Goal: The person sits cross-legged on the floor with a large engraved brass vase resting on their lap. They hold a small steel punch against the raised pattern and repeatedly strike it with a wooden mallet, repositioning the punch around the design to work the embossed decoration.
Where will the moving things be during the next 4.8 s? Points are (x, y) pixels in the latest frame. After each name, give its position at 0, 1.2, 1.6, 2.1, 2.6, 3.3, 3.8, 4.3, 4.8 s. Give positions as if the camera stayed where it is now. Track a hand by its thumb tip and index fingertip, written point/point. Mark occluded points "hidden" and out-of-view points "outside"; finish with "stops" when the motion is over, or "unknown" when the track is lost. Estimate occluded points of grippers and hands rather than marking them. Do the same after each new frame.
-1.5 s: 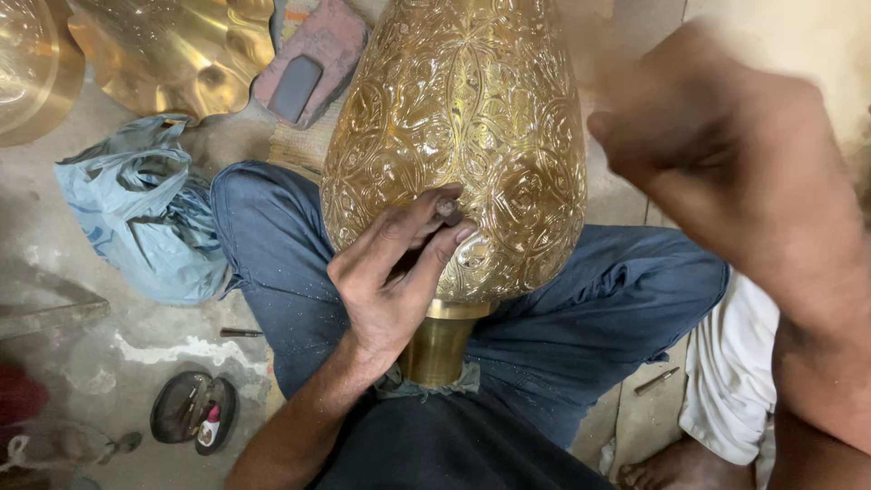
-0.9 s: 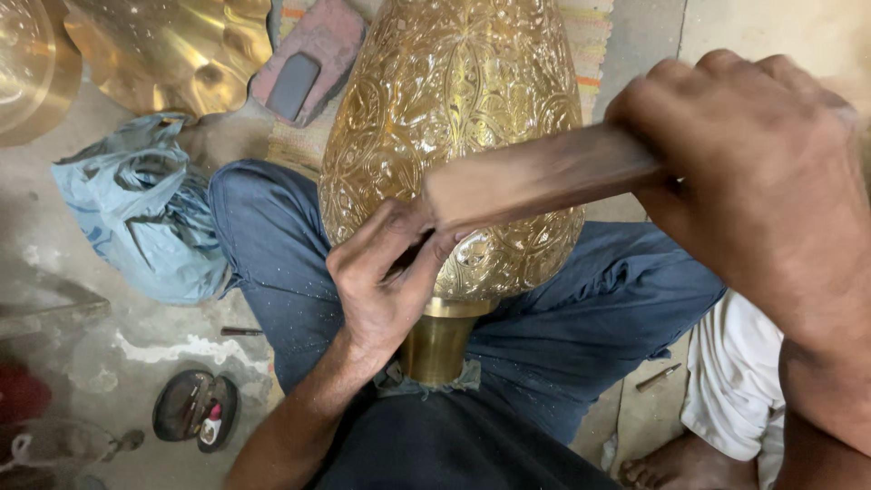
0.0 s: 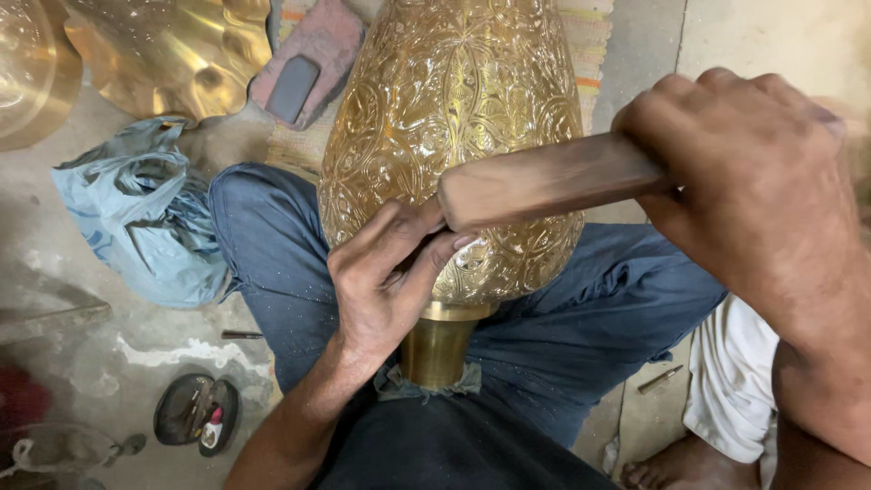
large engraved brass vase: (453, 143) (460, 160) (462, 171) (479, 168) stops
small steel punch: (438, 229) (345, 167) (331, 148) (490, 220) (488, 207) (488, 215) (484, 218) (494, 213) (495, 211)
wooden mallet stick: (565, 177) (594, 112) (605, 116) (609, 158) (602, 186) (592, 217) (587, 228) (637, 198) (648, 195)
left hand: (462, 233)/(444, 191) (357, 171)/(328, 140) (345, 149)/(321, 119) (478, 242)/(489, 211) (476, 239)/(492, 201) stops
right hand: (625, 172)/(633, 124) (587, 116)/(578, 95) (560, 137)/(586, 105) (595, 179)/(624, 169) (615, 207)/(647, 194) (621, 225)/(663, 216) (627, 237)/(663, 223) (626, 228)/(658, 207) (613, 237)/(649, 218)

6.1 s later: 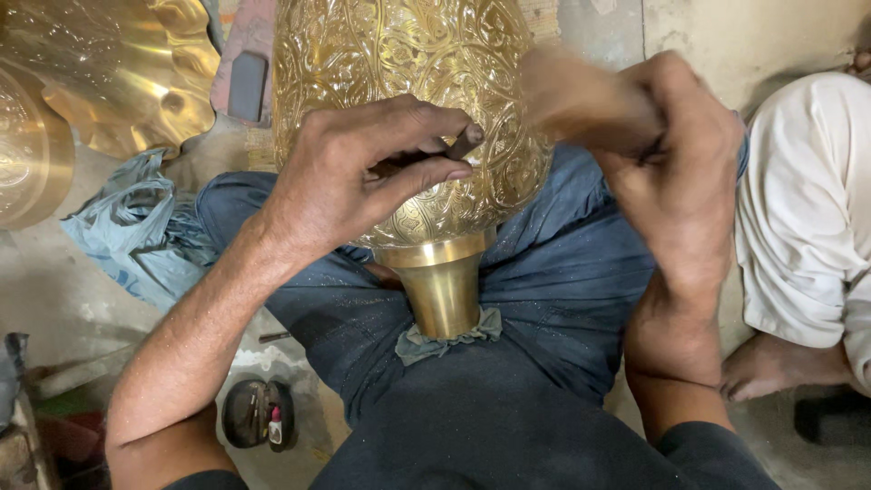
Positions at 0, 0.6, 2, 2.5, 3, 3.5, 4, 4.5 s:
small steel punch: (465, 142) (454, 145) (456, 131) (446, 141) (447, 138) (441, 134) (412, 118) (461, 141)
wooden mallet stick: (596, 103) (559, 123) (615, 71) (549, 113) (553, 103) (593, 73) (557, 93) (544, 102)
left hand: (454, 176)/(458, 132) (448, 171)/(457, 128) (451, 170)/(451, 123) (447, 172)/(447, 126) (448, 165)/(448, 117) (441, 166)/(438, 122) (421, 138)/(413, 97) (450, 176)/(459, 132)
right hand: (597, 128)/(618, 95) (586, 128)/(623, 95) (591, 131)/(619, 92) (602, 117)/(629, 88) (585, 110)/(624, 72) (585, 128)/(609, 88) (581, 137)/(604, 109) (580, 128)/(604, 102)

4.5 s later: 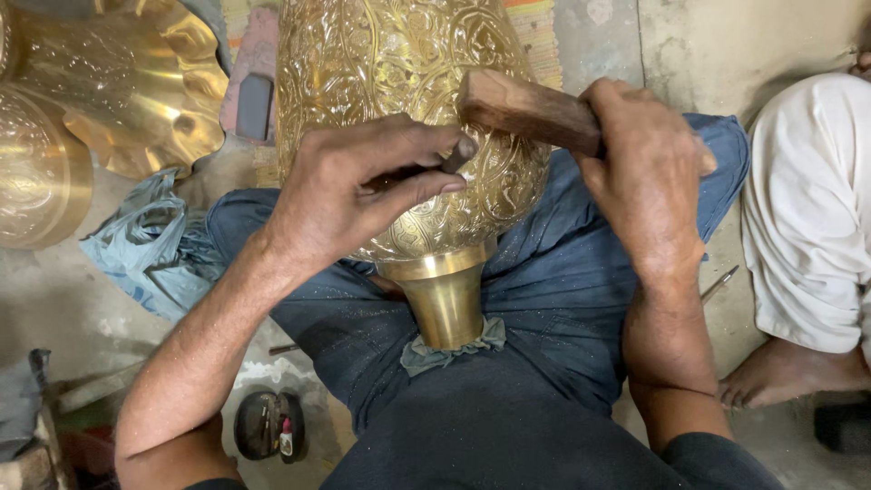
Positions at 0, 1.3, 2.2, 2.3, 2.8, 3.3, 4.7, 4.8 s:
small steel punch: (459, 155) (455, 153) (455, 150) (447, 160) (454, 147) (440, 159) (458, 149) (450, 159)
wooden mallet stick: (542, 113) (555, 122) (579, 89) (539, 130) (593, 96) (537, 130) (613, 85) (543, 130)

